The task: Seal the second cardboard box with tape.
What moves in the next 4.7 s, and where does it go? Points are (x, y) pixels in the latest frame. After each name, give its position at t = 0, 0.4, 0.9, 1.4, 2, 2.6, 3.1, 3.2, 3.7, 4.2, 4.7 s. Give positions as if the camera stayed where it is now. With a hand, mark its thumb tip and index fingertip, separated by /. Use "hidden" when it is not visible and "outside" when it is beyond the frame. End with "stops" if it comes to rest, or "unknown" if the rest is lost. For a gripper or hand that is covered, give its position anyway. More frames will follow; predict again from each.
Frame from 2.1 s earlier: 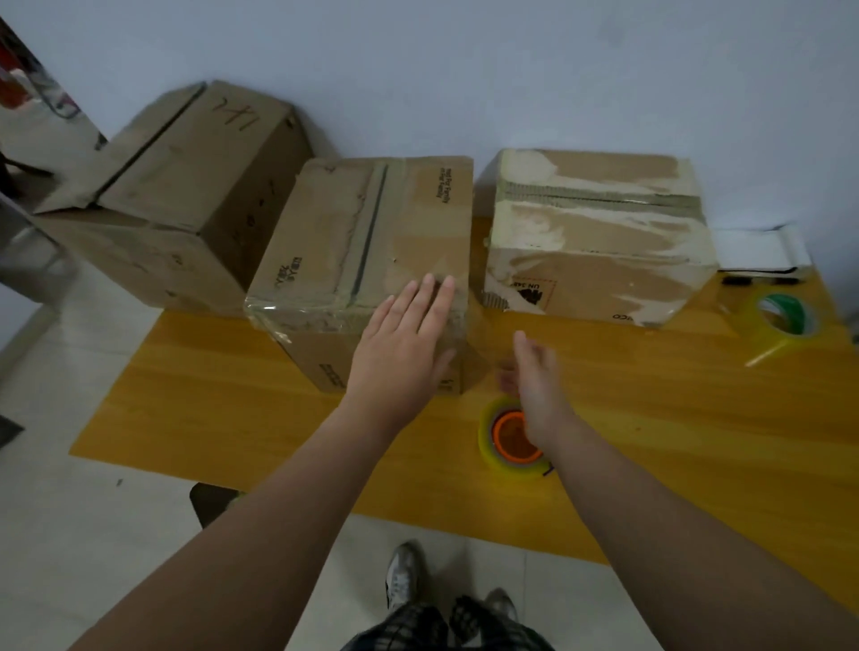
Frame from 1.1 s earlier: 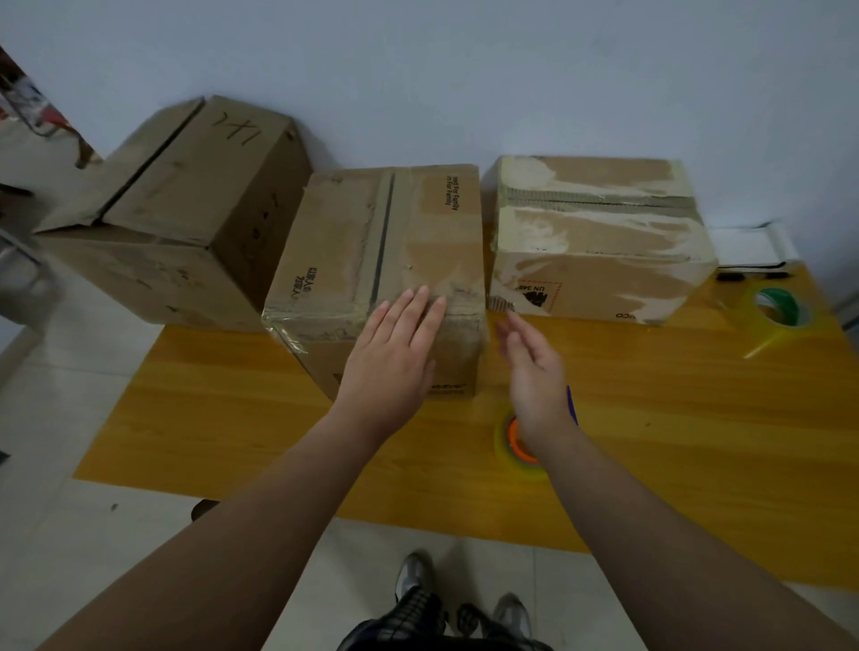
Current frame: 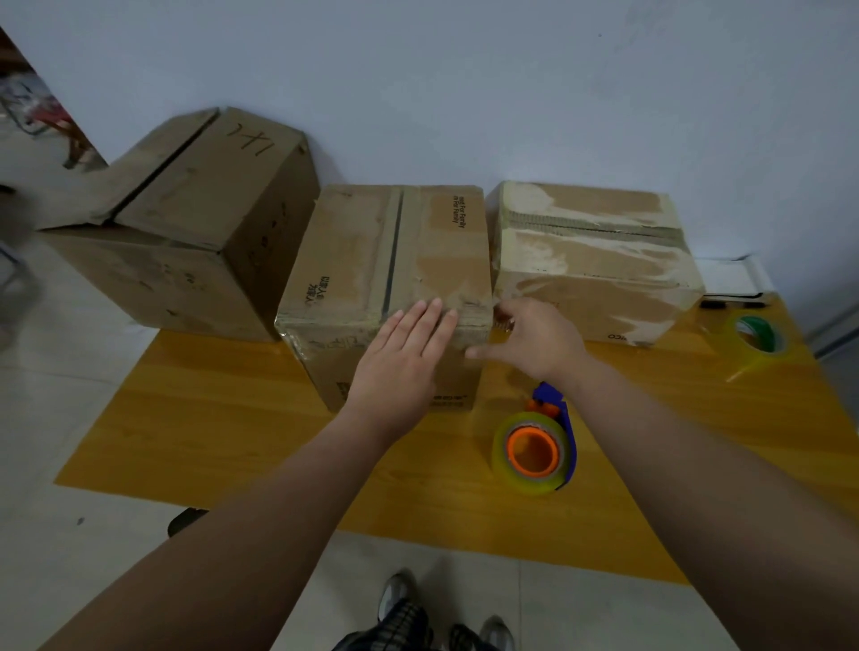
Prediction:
brown cardboard box with printed text: (392, 293) (392, 293) (395, 294) (392, 290) (375, 289) (388, 286) (389, 283) (387, 283) (392, 282) (391, 280) (357, 316)
left hand: (429, 360)/(450, 302) (428, 359)/(449, 303) (316, 361)/(315, 306) (313, 325)/(329, 284) (372, 324)/(394, 275) (419, 345)/(425, 282) (469, 335)/(470, 277) (479, 327)/(484, 278) (318, 323)/(330, 276) (317, 346)/(336, 299) (276, 330)/(300, 268)
right hand: (462, 350)/(482, 310) (462, 348)/(454, 284) (460, 340)/(459, 297) (304, 324)/(333, 275) (393, 301)/(417, 263) (439, 347)/(465, 276) (461, 350)/(480, 280) (487, 301)/(497, 274) (493, 280)/(490, 282) (402, 293)/(472, 345) (445, 292)/(455, 300)

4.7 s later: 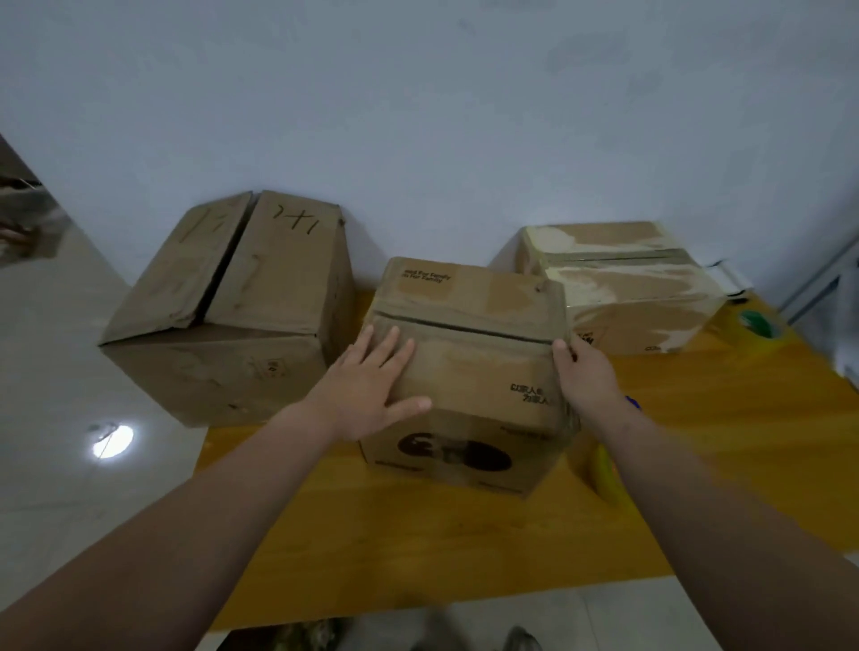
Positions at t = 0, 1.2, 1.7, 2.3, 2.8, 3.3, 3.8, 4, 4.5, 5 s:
brown cardboard box with printed text: (467, 373) (469, 341) (490, 316) stops
blue and orange tape dispenser with tape roll: (615, 463) (615, 463) (627, 459) (582, 410) (563, 400) (581, 345) (539, 326) (536, 326) (530, 329) (531, 332)
left hand: (429, 402)/(413, 337) (544, 386)/(558, 338) (583, 376)/(583, 336) (592, 347)/(572, 390) (513, 359)/(516, 373) (416, 350)/(420, 368) (406, 348)/(386, 370) (403, 350)/(383, 372) (412, 366)/(398, 388) (437, 381)/(432, 421)
right hand: (559, 337)/(555, 342) (598, 366)/(600, 345) (634, 455)/(638, 432) (584, 418)/(584, 357) (565, 416)/(559, 346) (571, 368)/(550, 293) (516, 335)/(470, 298) (518, 338)/(469, 298) (513, 343)/(467, 308) (513, 343)/(469, 313)

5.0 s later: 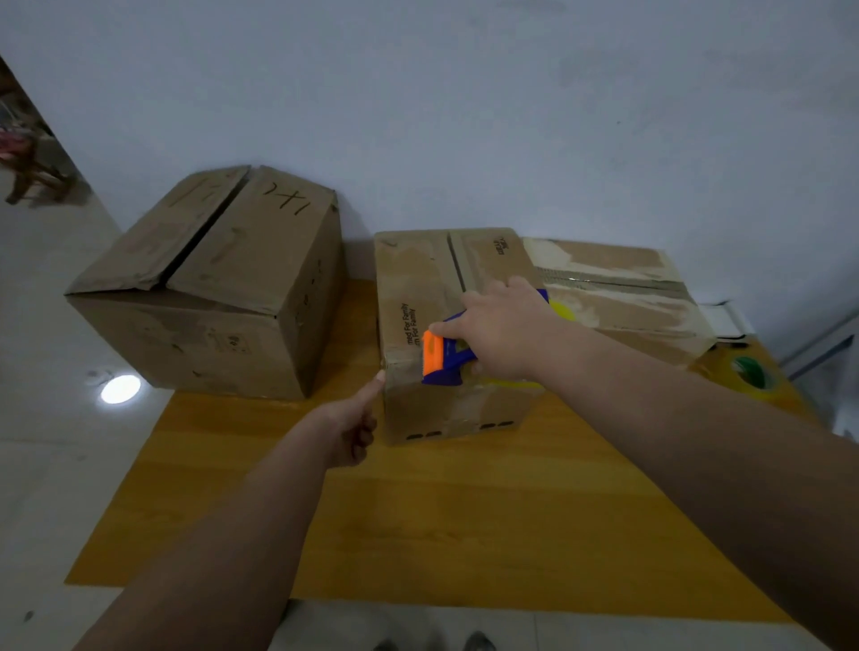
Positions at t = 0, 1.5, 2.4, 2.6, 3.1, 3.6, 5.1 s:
blue and orange tape dispenser with tape roll: (481, 345) (482, 345) (592, 337) (593, 334) (546, 342) (607, 351) (676, 404)
left hand: (389, 379)/(377, 419) (403, 367)/(418, 333) (412, 383)/(410, 329) (428, 381)/(416, 325) (454, 385)/(450, 324) (442, 385)/(448, 323) (514, 379)/(529, 330)
right hand: (463, 354)/(424, 316) (458, 354)/(424, 315) (547, 353)/(509, 306) (547, 351)/(509, 308) (508, 361)/(483, 313) (560, 368)/(532, 314) (608, 415)/(618, 409)

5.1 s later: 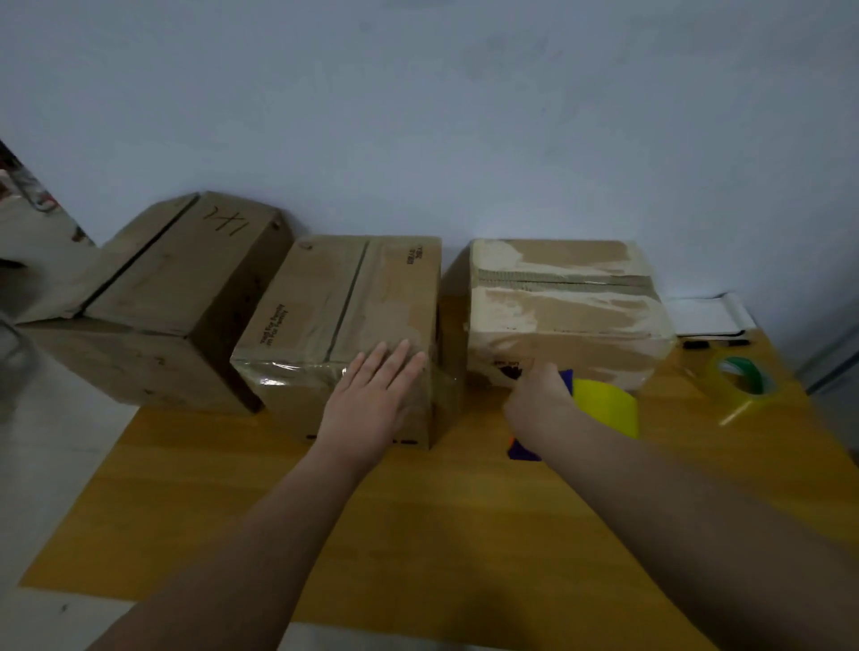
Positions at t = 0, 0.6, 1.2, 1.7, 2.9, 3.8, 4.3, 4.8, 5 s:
brown cardboard box with printed text: (349, 336) (346, 333) (346, 333) (346, 333) (346, 333) (345, 334) (320, 330) (335, 326) (319, 326)
blue and orange tape dispenser with tape roll: (577, 419) (489, 483) (482, 489) stops
left hand: (410, 393)/(421, 341) (403, 420)/(414, 353) (401, 408)/(417, 346) (405, 408)/(418, 345) (404, 396)/(406, 334) (267, 382)/(277, 334) (252, 348)/(274, 319) (271, 389)/(284, 331) (268, 387)/(283, 329)
right hand: (525, 430)/(535, 423) (500, 453)/(516, 480) (453, 376)/(452, 403) (440, 391)/(451, 394) (416, 395)/(405, 320) (400, 372)/(411, 316) (247, 339)/(286, 299) (282, 382)/(310, 331) (266, 380)/(297, 322)

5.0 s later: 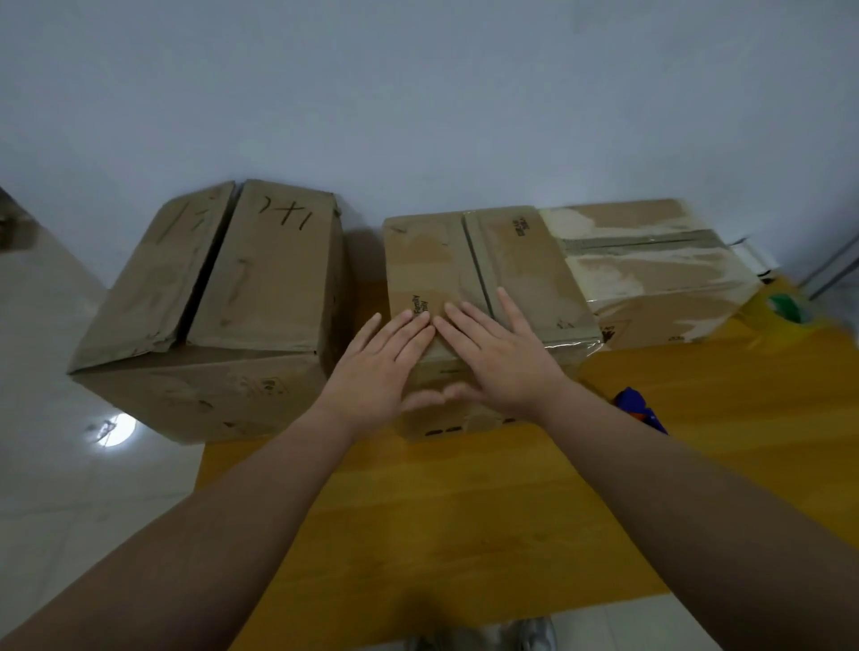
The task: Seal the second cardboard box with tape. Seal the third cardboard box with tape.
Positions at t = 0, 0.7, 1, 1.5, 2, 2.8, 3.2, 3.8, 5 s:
brown cardboard box with printed text: (486, 315) (487, 315) (491, 312) (488, 307) (483, 310) (498, 280) (503, 260) stops
large cardboard box with handwritten marks: (215, 315) (215, 315) (215, 315) (215, 315) (215, 315) (215, 315) (215, 315) (240, 315) (392, 424)
left hand: (443, 389)/(427, 325) (514, 365)/(492, 294) (582, 336)/(559, 286) (584, 346)/(549, 296) (498, 357)/(474, 302) (454, 323)/(443, 259) (462, 305)/(443, 252) (158, 345)/(151, 314) (519, 579)/(537, 506)
right hand: (440, 383)/(443, 315) (536, 358)/(537, 292) (582, 328)/(560, 294) (591, 301)/(589, 270) (577, 297)/(568, 288) (550, 331)/(554, 271) (553, 305)/(553, 246) (264, 350)/(283, 318) (531, 429)/(533, 385)

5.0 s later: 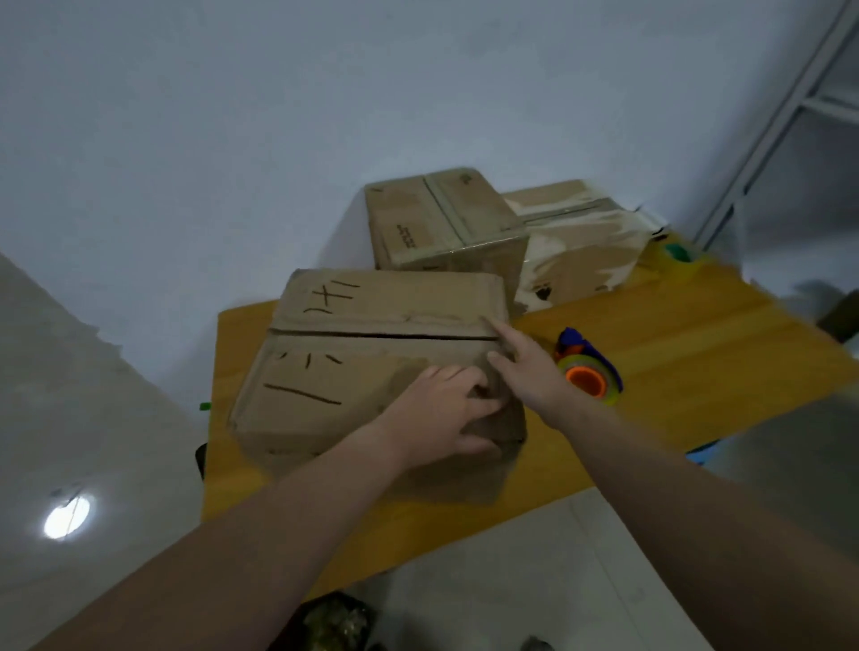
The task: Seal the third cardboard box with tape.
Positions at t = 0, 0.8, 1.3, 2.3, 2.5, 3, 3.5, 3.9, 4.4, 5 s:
large cardboard box with handwritten marks: (380, 376) (443, 376) (456, 361) (438, 380) (453, 382) (579, 376) (608, 352) stops
blue and orange tape dispenser with tape roll: (587, 372) (587, 373) (573, 389) (446, 298) (462, 298) (566, 296) (577, 294) (559, 293) (561, 297) (576, 284)
left hand: (498, 442)/(503, 396) (589, 344)/(577, 332) (573, 333)/(560, 322) (368, 396)/(332, 345) (381, 392)/(351, 345) (499, 362)/(461, 333) (546, 385)/(485, 314) (535, 373)/(481, 326) (519, 240)/(534, 288) (413, 335)/(422, 350)
right hand: (490, 344)/(487, 315) (598, 361)/(606, 341) (595, 387)/(597, 370) (446, 294)/(446, 237) (458, 300)/(464, 250) (564, 306)/(557, 239) (574, 298)/(568, 247) (554, 300)/(551, 243) (559, 305)/(552, 246) (577, 307)/(526, 252)

